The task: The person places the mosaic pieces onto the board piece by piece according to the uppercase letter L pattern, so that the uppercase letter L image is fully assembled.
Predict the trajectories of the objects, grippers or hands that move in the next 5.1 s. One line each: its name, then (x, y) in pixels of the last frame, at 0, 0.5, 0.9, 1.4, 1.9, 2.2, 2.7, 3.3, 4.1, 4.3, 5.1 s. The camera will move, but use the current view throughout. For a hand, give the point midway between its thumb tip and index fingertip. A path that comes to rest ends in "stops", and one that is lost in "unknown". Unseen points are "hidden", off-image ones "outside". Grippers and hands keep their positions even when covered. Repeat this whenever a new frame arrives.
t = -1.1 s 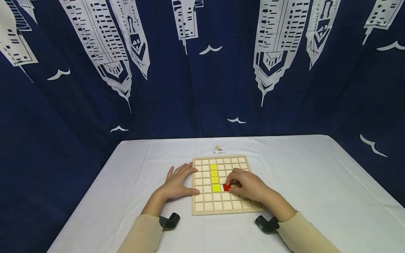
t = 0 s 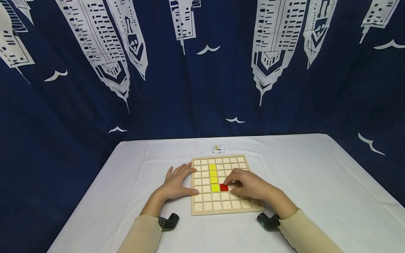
red square tile: hidden (263, 192) (263, 192) (263, 192) (263, 191) (262, 188) (261, 186) (258, 180) (248, 179) (245, 179) hidden
right hand: (233, 189) (245, 185) (254, 184) (265, 189) (267, 190) (267, 189) (266, 188) (262, 182) (252, 180) (249, 181) unknown

